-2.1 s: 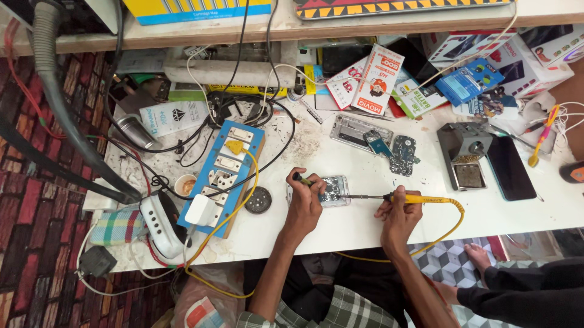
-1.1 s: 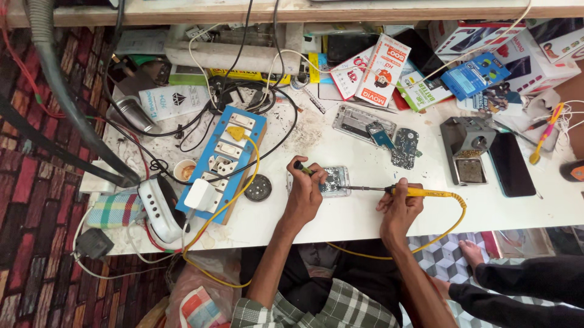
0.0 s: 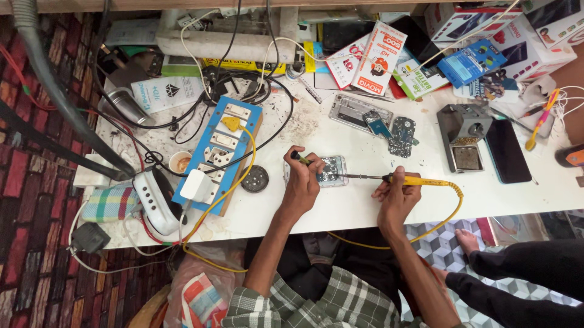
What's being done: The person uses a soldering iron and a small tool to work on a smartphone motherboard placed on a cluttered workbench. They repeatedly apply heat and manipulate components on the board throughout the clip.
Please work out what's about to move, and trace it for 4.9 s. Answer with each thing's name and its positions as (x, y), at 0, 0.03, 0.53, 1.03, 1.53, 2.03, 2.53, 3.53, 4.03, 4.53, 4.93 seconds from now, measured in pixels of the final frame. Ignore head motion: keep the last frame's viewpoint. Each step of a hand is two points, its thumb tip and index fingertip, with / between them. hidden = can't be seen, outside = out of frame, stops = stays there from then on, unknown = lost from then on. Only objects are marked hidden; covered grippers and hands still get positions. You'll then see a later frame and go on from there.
yellow soldering iron: (407, 180) (407, 181) (408, 182) (423, 183) (427, 183) (418, 181) (416, 179) (414, 177) (407, 177) (403, 178) (403, 178)
small green and black screwdriver: (304, 160) (304, 161) (304, 162) (312, 174) (314, 153) (294, 171) (297, 181) (293, 157) (294, 157) (300, 157) (302, 159)
opened white smartphone with exposed motherboard: (319, 172) (319, 172) (319, 172) (331, 176) (331, 174) (328, 188) (333, 192) (332, 185) stops
left hand: (312, 165)/(307, 152) (312, 165)/(307, 151) (313, 166)/(307, 153) (325, 169)/(313, 163) (326, 149)/(318, 143) (308, 164)/(296, 162) (308, 171)/(297, 170) (306, 152)/(295, 147) (305, 151)/(295, 146) (313, 152)/(304, 149) (314, 154)/(305, 149)
right hand: (402, 168)/(396, 178) (402, 168)/(396, 178) (402, 170)/(397, 180) (424, 170)/(413, 177) (428, 170)/(418, 179) (417, 169)/(409, 177) (414, 166)/(405, 175) (409, 166)/(401, 173) (400, 166)/(395, 173) stops

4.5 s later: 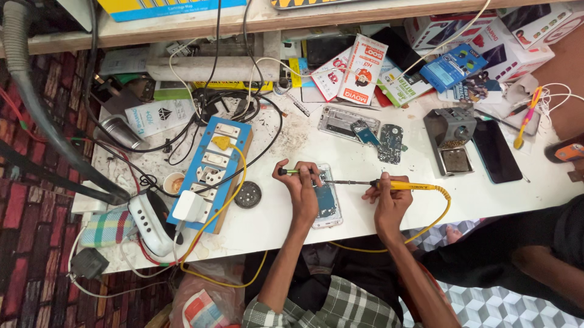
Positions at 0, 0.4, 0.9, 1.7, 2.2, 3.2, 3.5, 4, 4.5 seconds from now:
yellow soldering iron: (393, 185) (393, 185) (396, 184) (393, 184) (394, 182) (408, 181) (403, 180) (402, 182) (398, 183)
left hand: (303, 166)/(295, 163) (304, 167)/(295, 163) (304, 168)/(298, 164) (303, 170)/(294, 164) (306, 165)/(287, 151) (311, 166)/(302, 162) (312, 171)/(296, 157) (310, 170)/(298, 163) (311, 170)/(298, 165)
right hand: (385, 175)/(382, 183) (386, 174)/(382, 181) (389, 173)/(384, 181) (386, 173)/(382, 182) (387, 173)/(383, 181) (402, 171)/(398, 175) (396, 170)/(388, 174) (395, 173)/(388, 176) (391, 173)/(383, 178)

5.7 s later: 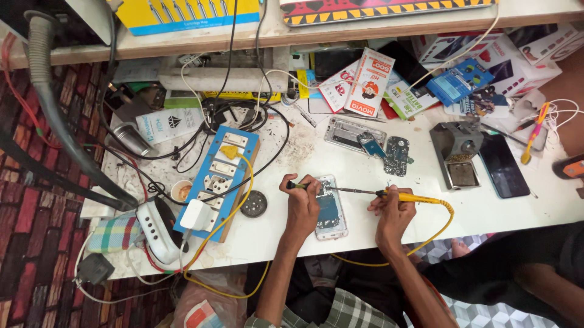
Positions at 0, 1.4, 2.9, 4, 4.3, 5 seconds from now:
small green and black screwdriver: (300, 186) (297, 185) (295, 186) (298, 184) (299, 184) (287, 186)
left hand: (313, 182)/(300, 179) (310, 182)/(298, 178) (309, 181)/(297, 177) (312, 181)/(299, 176) (313, 180)/(301, 176) (301, 179)/(288, 175)

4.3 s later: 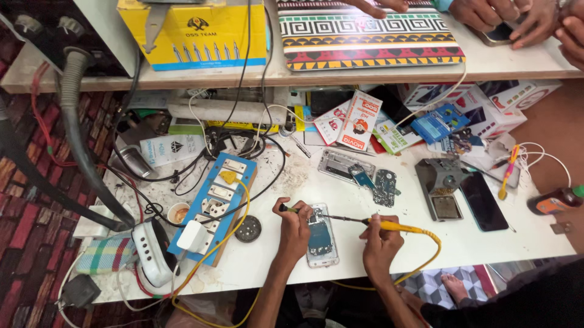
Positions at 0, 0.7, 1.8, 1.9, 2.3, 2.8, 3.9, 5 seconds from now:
yellow soldering iron: (383, 225) (383, 230) (369, 237) (368, 240) (366, 243) (358, 250) (349, 254) (380, 223)
small green and black screwdriver: (292, 210) (281, 212) stops
left hand: (305, 206)/(294, 202) (294, 205)/(282, 201) (293, 209)/(283, 206) (293, 208)/(282, 206) (295, 209)/(283, 207) (295, 210)/(284, 208) (296, 210)/(281, 202) (295, 208)/(283, 203)
right hand: (375, 216)/(371, 220) (376, 221)/(373, 223) (361, 230)/(364, 230) (359, 233)/(363, 233) (358, 236)/(363, 236) (348, 240)/(353, 241) (339, 242)/(343, 244) (374, 213)/(371, 218)

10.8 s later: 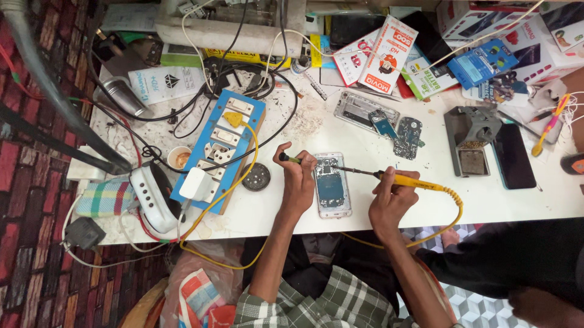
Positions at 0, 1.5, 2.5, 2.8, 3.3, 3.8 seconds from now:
yellow soldering iron: (396, 179) (414, 178) (411, 182) (414, 180) stops
right hand: (390, 167)/(390, 174) (414, 167)/(402, 175) (408, 172)/(402, 177) (411, 170)/(404, 175) stops

